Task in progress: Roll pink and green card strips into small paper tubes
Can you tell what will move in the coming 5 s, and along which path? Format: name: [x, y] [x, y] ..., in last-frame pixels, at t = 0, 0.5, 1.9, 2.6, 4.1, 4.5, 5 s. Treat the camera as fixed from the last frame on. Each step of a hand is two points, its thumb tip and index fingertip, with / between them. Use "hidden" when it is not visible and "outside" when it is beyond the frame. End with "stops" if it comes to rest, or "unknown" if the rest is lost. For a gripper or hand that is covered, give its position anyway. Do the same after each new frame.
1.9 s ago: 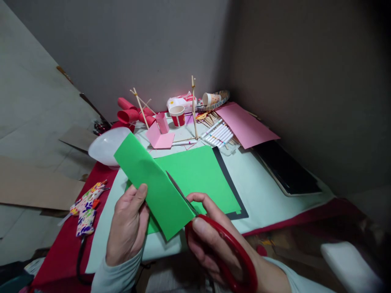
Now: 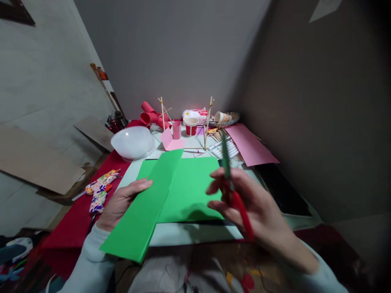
red-handled scissors: [229, 189] [177, 181] [182, 194] [194, 192] [194, 199] [193, 197] [195, 202]
green card strip: [147, 205] hidden [143, 163] [141, 156] [149, 166] [150, 166] [153, 166]
right hand: [211, 207]/[210, 183] [188, 182]/[173, 172] [195, 215]/[171, 214] [198, 192]/[182, 215] [190, 195]/[188, 200] [188, 193]/[187, 196] [187, 200]/[184, 199]

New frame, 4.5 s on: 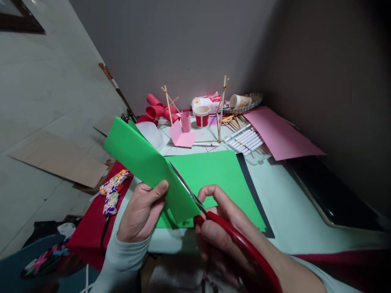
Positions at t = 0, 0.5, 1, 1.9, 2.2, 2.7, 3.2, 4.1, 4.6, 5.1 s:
red-handled scissors: [205, 213] [208, 221] [207, 219] [205, 213] [205, 212] [205, 214] [199, 224] [199, 222] [199, 219] [201, 215]
green card strip: [153, 169] [155, 170] [157, 175] [158, 174] [158, 174] [160, 175] [158, 179] [156, 178] [156, 178] [159, 177]
left hand: [174, 180]/[171, 175] [177, 187]/[172, 182] [177, 189]/[174, 183] [177, 187]/[177, 181] [178, 187]/[177, 183] [181, 189]/[178, 189] [181, 191]/[177, 202] [181, 189]/[178, 198] [181, 188]/[177, 199] [177, 188]/[176, 196]
right hand: [196, 215]/[198, 206] [196, 225]/[194, 210] [193, 223]/[190, 207] [191, 224]/[188, 202] [195, 222]/[191, 202] [188, 218]/[184, 202] [184, 259]/[188, 209] [194, 252]/[183, 199] [192, 248]/[185, 199] [179, 245]/[185, 197]

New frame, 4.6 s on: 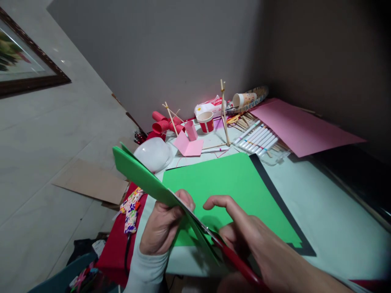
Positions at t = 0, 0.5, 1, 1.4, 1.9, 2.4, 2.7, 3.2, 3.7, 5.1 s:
red-handled scissors: [214, 237] [214, 233] [214, 233] [214, 230] [214, 233] [216, 234] [215, 233] [241, 215] [232, 179] hidden
green card strip: [164, 196] [167, 194] [168, 195] [169, 193] [170, 196] [170, 198] [170, 196] [166, 193] [179, 192] [217, 183]
left hand: [189, 205]/[187, 216] [186, 204]/[187, 212] [187, 205]/[187, 213] [188, 205]/[187, 213] [192, 208]/[190, 216] [195, 209]/[193, 219] [195, 209]/[191, 216] [187, 207]/[187, 209] [183, 197]/[182, 178] [190, 187]/[187, 176]
right hand: [209, 273]/[197, 214] [193, 271]/[197, 213] [194, 272]/[196, 214] [198, 267]/[199, 213] [200, 266]/[195, 213] [194, 267]/[197, 217] [193, 268]/[194, 212] [221, 234]/[214, 194] [237, 182]/[234, 181] [218, 166]/[224, 171]

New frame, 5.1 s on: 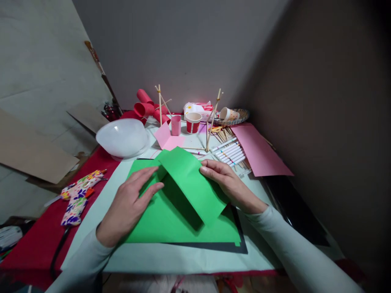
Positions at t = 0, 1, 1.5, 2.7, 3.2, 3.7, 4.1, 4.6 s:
green card strip: [192, 186] [172, 200] [191, 176] [176, 209] [175, 218] [176, 214] [177, 209] [178, 210]
green card strip: hidden hidden [154, 190] [159, 180] stops
left hand: [164, 184]/[162, 171] [170, 190]/[162, 192] [149, 178]/[139, 154] [164, 214]/[166, 192] [172, 227]/[173, 209] [172, 213]/[173, 205] [171, 203]/[173, 208] [172, 201]/[174, 204]
right hand: [198, 169]/[201, 175] [179, 196]/[181, 185] [197, 173]/[200, 156] [186, 220]/[186, 199] [182, 229]/[183, 222] [180, 222]/[184, 218] [178, 214]/[185, 215] [198, 219]/[181, 210]

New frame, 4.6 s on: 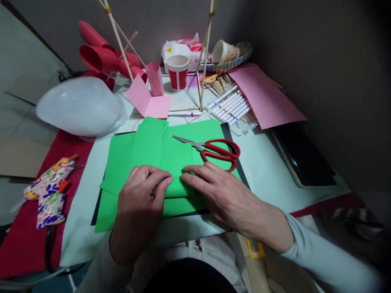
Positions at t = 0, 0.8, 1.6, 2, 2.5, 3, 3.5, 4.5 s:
green card strip: [177, 184] [174, 176] [176, 176] [176, 175] [175, 175] [179, 198] [210, 186] [166, 199]
left hand: [168, 176]/[172, 178] [155, 173]/[161, 161] [155, 173]/[167, 163] [155, 172]/[170, 165] [154, 173]/[169, 166] [151, 172]/[157, 154] [147, 210]/[175, 219] [154, 198]/[163, 165]
right hand: [201, 188]/[181, 183] [196, 173]/[186, 172] [203, 170]/[184, 151] [202, 169]/[182, 142] [197, 168]/[183, 156] [215, 199]/[188, 192] [247, 195]/[249, 175] [192, 188]/[213, 163]

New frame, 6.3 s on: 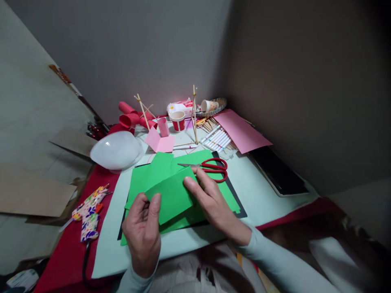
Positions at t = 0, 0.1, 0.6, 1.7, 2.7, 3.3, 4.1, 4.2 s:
red-handled scissors: [203, 168] [203, 168] [203, 168] [202, 167] [198, 155] [199, 154] [202, 156] [202, 157]
green card strip: [171, 196] [171, 197] [174, 199] [114, 150] [155, 160] [168, 166] [168, 171] [168, 170]
left hand: [156, 196]/[154, 210] [158, 197]/[155, 213] [166, 195]/[156, 200] [112, 151]/[107, 159] [155, 156]/[146, 162] [165, 159]/[155, 167] [163, 166]/[155, 161] [163, 165]/[155, 161]
right hand: [186, 178]/[184, 176] [190, 177]/[187, 179] [190, 177]/[189, 178] [211, 170]/[205, 170] [207, 151]/[194, 176] [206, 150]/[193, 174] [205, 154]/[196, 175] [204, 155]/[197, 176]

